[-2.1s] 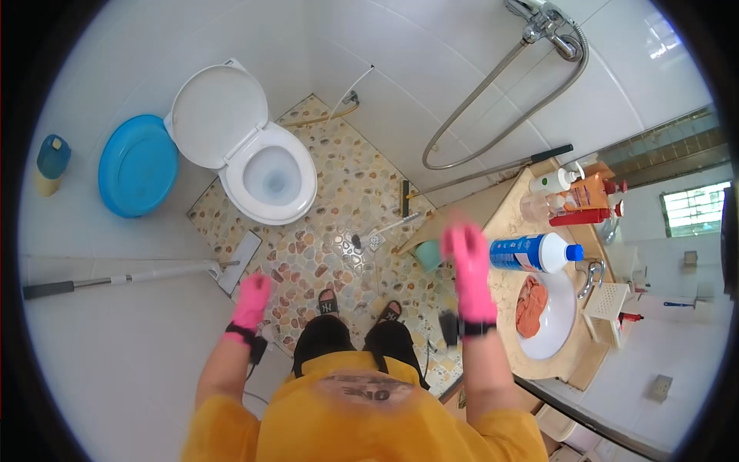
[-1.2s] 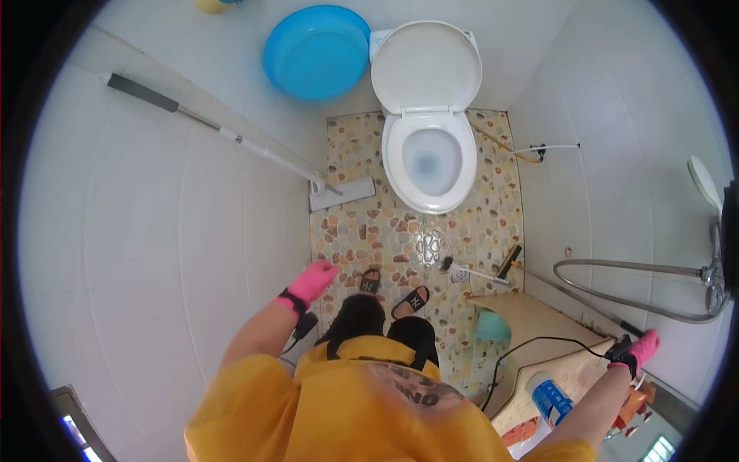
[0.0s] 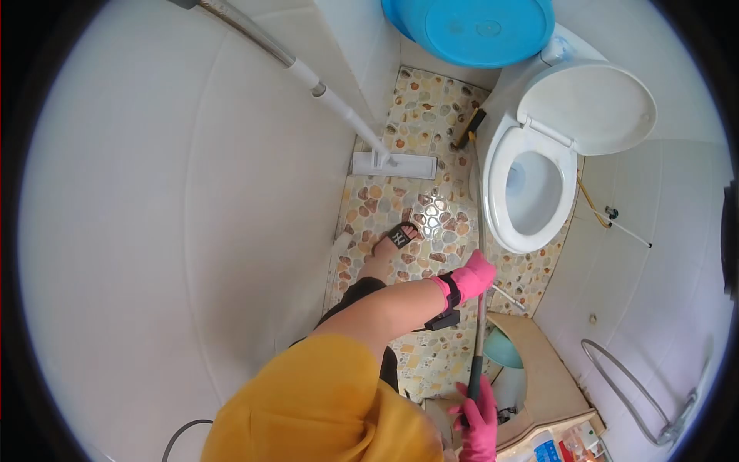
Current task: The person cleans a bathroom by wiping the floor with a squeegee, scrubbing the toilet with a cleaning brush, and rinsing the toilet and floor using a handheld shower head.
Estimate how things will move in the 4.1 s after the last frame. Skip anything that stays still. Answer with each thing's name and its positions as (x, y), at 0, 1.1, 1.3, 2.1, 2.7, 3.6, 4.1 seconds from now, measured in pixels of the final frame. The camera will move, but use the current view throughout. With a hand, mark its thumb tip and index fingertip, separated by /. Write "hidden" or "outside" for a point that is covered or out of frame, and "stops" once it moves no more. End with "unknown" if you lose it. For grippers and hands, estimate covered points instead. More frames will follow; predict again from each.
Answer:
long-handled floor squeegee with black and yellow head: (482, 248) (477, 256) (477, 247) (476, 242) (484, 251) (468, 209) (465, 248)
left hand: (491, 269)/(489, 271) (485, 261)/(493, 280) (484, 253)/(491, 273) (485, 289)/(480, 307) (485, 303)/(479, 319) (481, 225)/(472, 241) (475, 255)/(469, 263)
right hand: (481, 400)/(486, 382) (446, 414)/(445, 397) (437, 396)/(444, 378) (419, 405)/(421, 394) (417, 413)/(417, 406) (446, 336)/(442, 332) (440, 384)/(431, 379)

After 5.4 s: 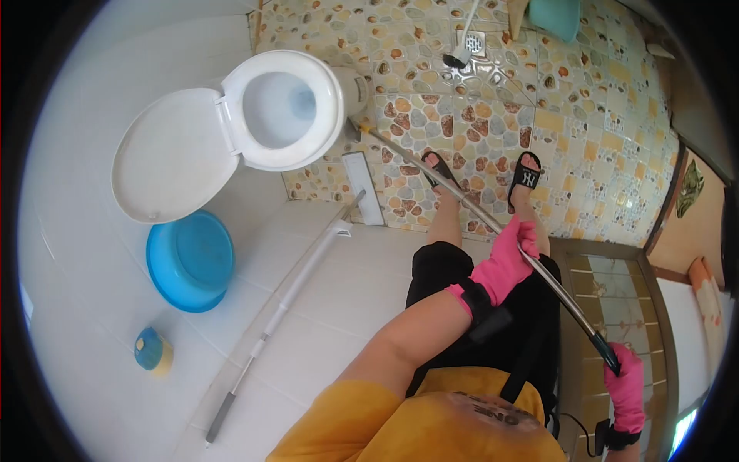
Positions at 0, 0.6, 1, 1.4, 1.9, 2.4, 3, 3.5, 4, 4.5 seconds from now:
long-handled floor squeegee with black and yellow head: (485, 219) (502, 181) (491, 210) (478, 240) (494, 160) (429, 86) (265, 0) outside outside outside
left hand: (513, 210)/(527, 219) (493, 136)/(506, 146) (486, 168)/(499, 180) (470, 205)/(476, 212) (462, 116)/(466, 120) (465, 107)/(453, 75) outside/(309, 8) outside outside outside
right hand: (608, 362)/(611, 344) (608, 363)/(610, 346) (591, 374)/(591, 363) (600, 366)/(597, 357) (638, 306)/(635, 284) (645, 229)/(627, 152) outside unknown

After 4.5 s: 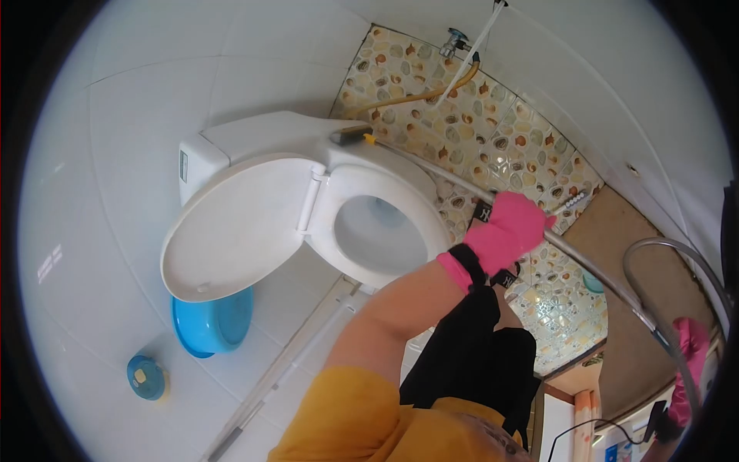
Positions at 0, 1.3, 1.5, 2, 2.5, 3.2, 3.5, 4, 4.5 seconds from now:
long-handled floor squeegee with black and yellow head: (543, 233) (550, 209) (532, 209) (544, 191) (560, 224) (506, 215) (583, 235) (677, 211) (600, 86)
left hand: (543, 219)/(527, 222) (563, 204)/(538, 207) (537, 197)/(517, 200) (540, 175)/(523, 187) (563, 212)/(546, 221) (512, 209)/(507, 203) (595, 260)/(596, 256) (677, 213)/(659, 208) (706, 300)/(722, 244)
right hand: (679, 324)/(679, 323) (693, 298)/(699, 290) (670, 309)/(678, 303) (711, 286)/(713, 265) unknown

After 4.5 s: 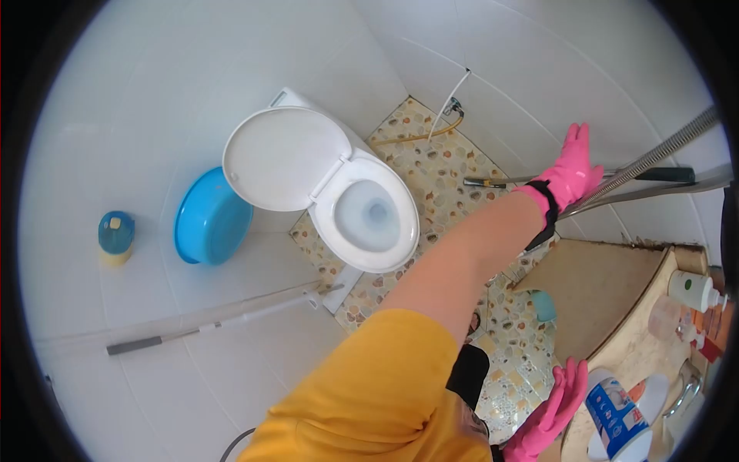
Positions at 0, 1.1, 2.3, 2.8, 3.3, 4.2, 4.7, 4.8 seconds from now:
white toilet brush with dark bristle tip: (509, 252) (509, 252) (496, 256) (461, 211) (384, 250) (232, 193) (242, 157) (236, 165)
white oval toilet lid: (284, 157) (277, 158) (371, 214) (357, 209) stops
left hand: (594, 164)/(577, 122) (234, 159)/(222, 157) (382, 271)/(388, 244) (389, 266)/(388, 243) (401, 231)/(406, 238) (250, 177)/(257, 177) (266, 138)/(274, 143) (260, 151)/(268, 156)
right hand: (566, 385)/(583, 362) (499, 284)/(499, 271) (494, 258)/(495, 253) (465, 220)/(464, 215) (395, 278)/(402, 257) (263, 216)/(274, 207) (268, 181)/(278, 180) (262, 192)/(271, 191)

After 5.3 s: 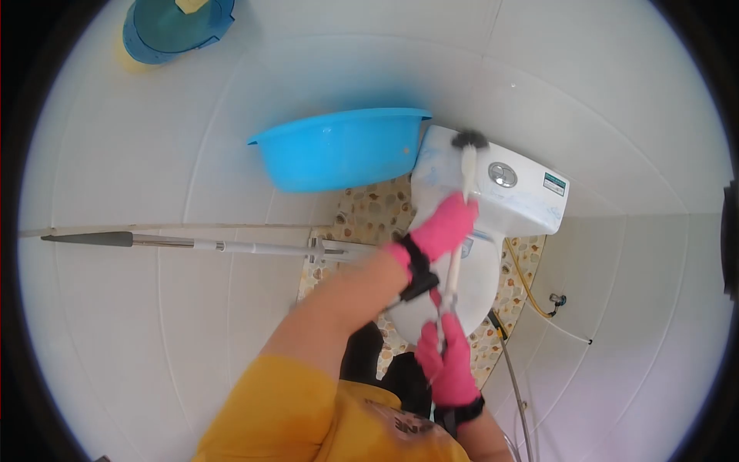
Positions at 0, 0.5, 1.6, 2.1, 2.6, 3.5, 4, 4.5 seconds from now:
white toilet brush with dark bristle tip: (461, 237) (485, 244) (517, 237) (483, 237) (486, 266) (522, 284) (535, 296) (492, 267)
left hand: (475, 200)/(471, 207) (507, 208)/(499, 214) (525, 216)/(523, 216) (494, 209)/(491, 221) (502, 245)/(498, 254) (541, 255)/(533, 264) (549, 273)/(542, 280) (501, 253)/(498, 257)
right hand: (447, 315)/(434, 298) (462, 310)/(443, 291) (514, 310)/(500, 293) (493, 322)/(492, 302) (468, 354)/(475, 332) (513, 350)/(503, 331) (525, 349)/(519, 333) (519, 337)/(527, 317)

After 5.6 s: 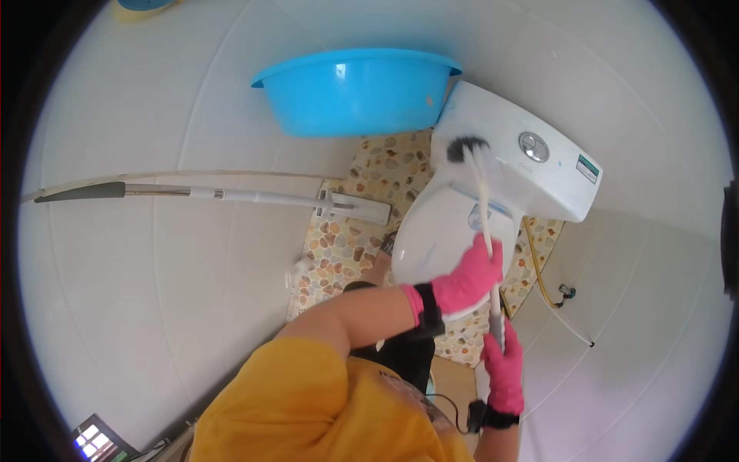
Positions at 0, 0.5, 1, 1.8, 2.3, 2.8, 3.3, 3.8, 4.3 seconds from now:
white toilet brush with dark bristle tip: (487, 231) (517, 262) (493, 249) (506, 274) (573, 252) (536, 254) (571, 287) (578, 283) (543, 272)
left hand: (500, 241)/(492, 241) (519, 283)/(515, 277) (494, 264)/(492, 261) (512, 282)/(507, 276) (573, 248)/(564, 236) (530, 270)/(531, 262) (553, 268)/(579, 253) (542, 203)/(561, 167) (545, 201)/(562, 163)
right hand: (487, 337)/(497, 316) (494, 331)/(504, 319) (496, 294)/(504, 280) (478, 341)/(489, 324) (536, 324)/(530, 303) (492, 328)/(515, 312) (553, 320)/(543, 310) (565, 315)/(549, 322) (537, 286)/(526, 300)

